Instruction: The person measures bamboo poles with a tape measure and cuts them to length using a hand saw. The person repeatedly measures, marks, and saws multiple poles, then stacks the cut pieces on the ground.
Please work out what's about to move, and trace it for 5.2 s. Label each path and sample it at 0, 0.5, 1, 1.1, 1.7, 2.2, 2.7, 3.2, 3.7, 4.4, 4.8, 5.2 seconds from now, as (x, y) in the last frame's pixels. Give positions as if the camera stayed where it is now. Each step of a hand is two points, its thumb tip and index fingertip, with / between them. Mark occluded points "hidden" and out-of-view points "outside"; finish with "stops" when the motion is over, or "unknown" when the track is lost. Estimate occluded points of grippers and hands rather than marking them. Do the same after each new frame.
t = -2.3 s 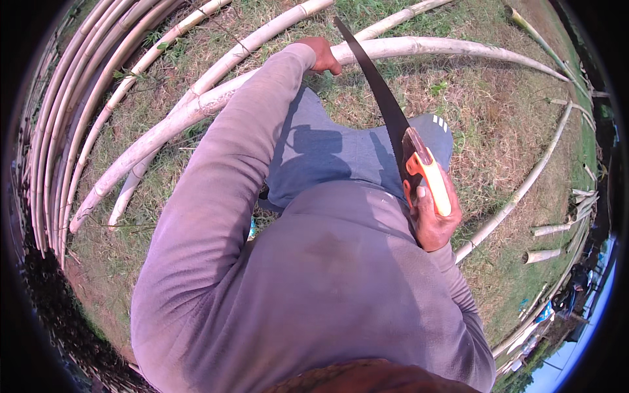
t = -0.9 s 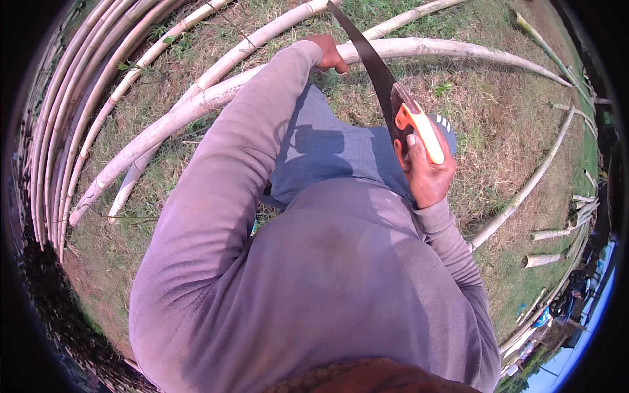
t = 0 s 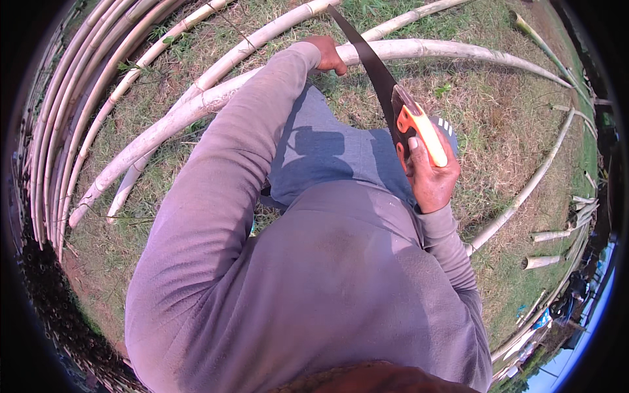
hand saw with orange handle: (390, 96) (407, 131) (418, 138) (385, 59) (375, 64) (379, 81) (393, 111) (403, 137) (405, 143) (379, 86) (383, 88) (381, 65)
left hand: (339, 70)/(334, 58) (330, 70)/(328, 53) (326, 69)/(327, 56) (332, 70)/(334, 56) (333, 72)/(335, 59) (325, 70)/(328, 55) (326, 68)/(327, 54) (325, 69)/(327, 56) (329, 65)/(329, 52) (330, 68)/(330, 55) (331, 75)/(330, 61) (333, 72)/(331, 57)
right hand: (413, 140)/(419, 124) (436, 185)/(445, 159) (444, 187)/(453, 163) (407, 94)/(416, 76) (406, 101)/(411, 83) (410, 120)/(416, 100) (425, 160)/(433, 137) (429, 176)/(436, 153) (432, 194)/(439, 170) (411, 124)/(414, 105) (409, 122)/(414, 103) (393, 95)/(398, 79)

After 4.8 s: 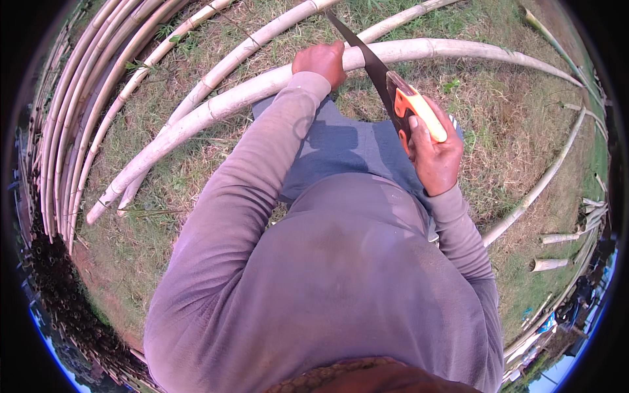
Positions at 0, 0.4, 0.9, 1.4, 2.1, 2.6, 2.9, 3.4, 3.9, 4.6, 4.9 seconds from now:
hand saw with orange handle: (385, 84) (379, 59) (400, 111) (416, 143) (456, 106) (476, 176) (478, 162) stops
long pale bamboo pole: (425, 47) (431, 47) (427, 40) (430, 37) (475, 47) (475, 47) (475, 47) (453, 47) (465, 69) (516, 99) (544, 115)
short pale bamboo piece: hidden hidden hidden hidden (210, 86) (229, 63) (219, 62) (251, 47) stops
left hand: (339, 70)/(338, 56) (342, 67)/(339, 51) (331, 63)/(329, 49) (338, 66)/(332, 46) (323, 37)/(314, 16) (331, 50)/(337, 35) (312, 33)/(319, 13) (317, 46)/(331, 28) (335, 40)/(323, 44) (411, 125)/(406, 97) (438, 174)/(435, 141)
right hand: (414, 119)/(420, 100) (398, 90)/(404, 75) (429, 164)/(437, 139) (434, 185)/(448, 159) (462, 161)/(482, 145) (450, 197)/(468, 192) (445, 115)/(456, 111) (405, 34)/(401, 41) (422, 62)/(418, 70) (464, 99)/(454, 100) (513, 99)/(505, 100)

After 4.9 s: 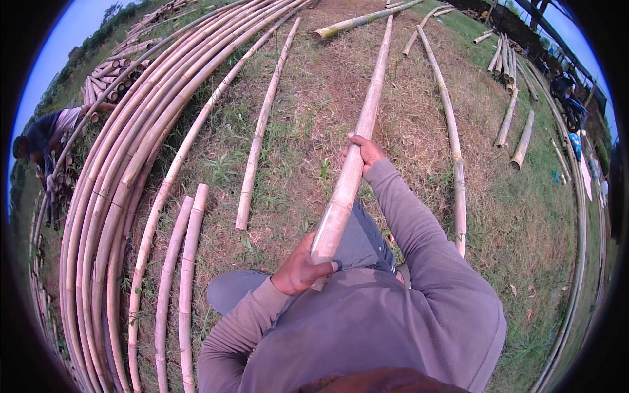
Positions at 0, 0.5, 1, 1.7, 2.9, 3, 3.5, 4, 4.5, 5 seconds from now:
long pale bamboo pole: (366, 123) (458, 188) (431, 152) (459, 161) (437, 80) stops
slim tan bamboo pole: (260, 128) (260, 128) (260, 128) (272, 115) (257, 137) (258, 132) (232, 157) (196, 326) (205, 318) (205, 318)
left hand: (338, 268)/(327, 241) (300, 253)/(293, 236) (285, 231)/(278, 219) (257, 223)/(250, 214) (242, 238)/(236, 230) (250, 228)/(238, 219) (224, 241)/(212, 230) outside (127, 322)/(108, 320) unknown
right hand: (349, 134)/(349, 140) (463, 287)/(465, 279) (427, 232)/(443, 223) (450, 247)/(453, 234) (372, 216)/(373, 204) (354, 223)/(353, 211) (313, 201)/(315, 199) (200, 285)/(209, 287) (224, 197)/(216, 183) unknown

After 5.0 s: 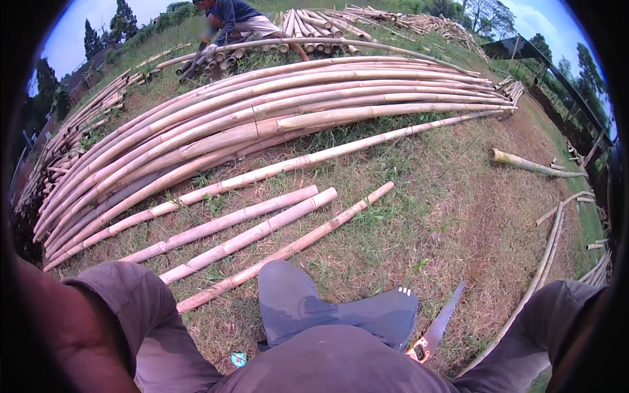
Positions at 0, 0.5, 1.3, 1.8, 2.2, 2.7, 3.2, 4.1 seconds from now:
long thin bamboo pole with twigs: (275, 169) (275, 169) (275, 169) (275, 169) (275, 169) (275, 169) (282, 197) (225, 211)
right hand: (437, 351)/(463, 352) (454, 255)/(477, 209) (339, 158)/(333, 140) (303, 139)/(294, 122) (298, 129)/(292, 117) (227, 176)/(221, 166) (249, 199)/(246, 194) (216, 176)/(207, 169)

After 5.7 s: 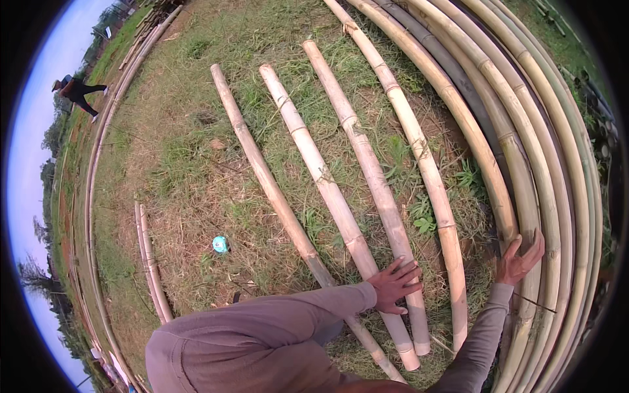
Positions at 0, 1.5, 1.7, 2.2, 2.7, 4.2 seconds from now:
long peach-coloured bamboo pole: (488, 167) (470, 178) (500, 238) stops
thick greenish bamboo pole: (529, 236) (529, 236) (529, 236) (494, 326) (455, 311) (453, 352)
left hand: (405, 314)/(424, 286) (400, 305)/(416, 283) (397, 301)/(414, 280) (396, 288)/(415, 269) (399, 291)/(416, 272) unknown
right hand: (526, 241)/(538, 235) (473, 214)/(486, 198) (487, 266)/(506, 263) (496, 373)/(490, 367) (459, 383)/(457, 371) (469, 315)/(497, 320)

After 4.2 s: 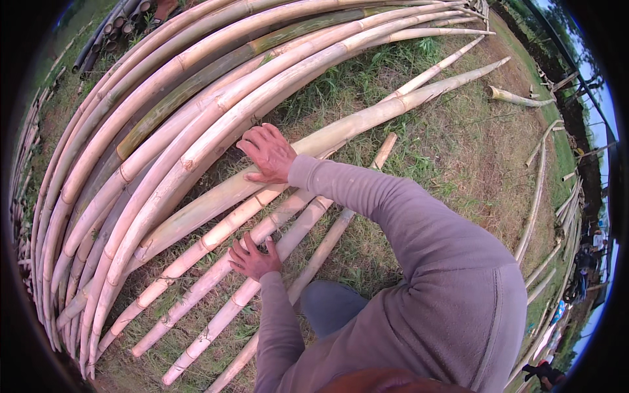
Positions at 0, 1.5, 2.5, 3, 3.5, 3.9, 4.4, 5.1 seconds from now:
thick greenish bamboo pole: (305, 149) (161, 297) (274, 316) (347, 329) (372, 325) (369, 329) (443, 277) (395, 282)
right hand: (249, 174)/(240, 141) (227, 270)/(247, 267) (419, 241)/(390, 226) (449, 270)/(429, 261) (485, 203)/(494, 186) (478, 234)/(460, 229) (483, 253)/(470, 244) (364, 301)/(353, 293)

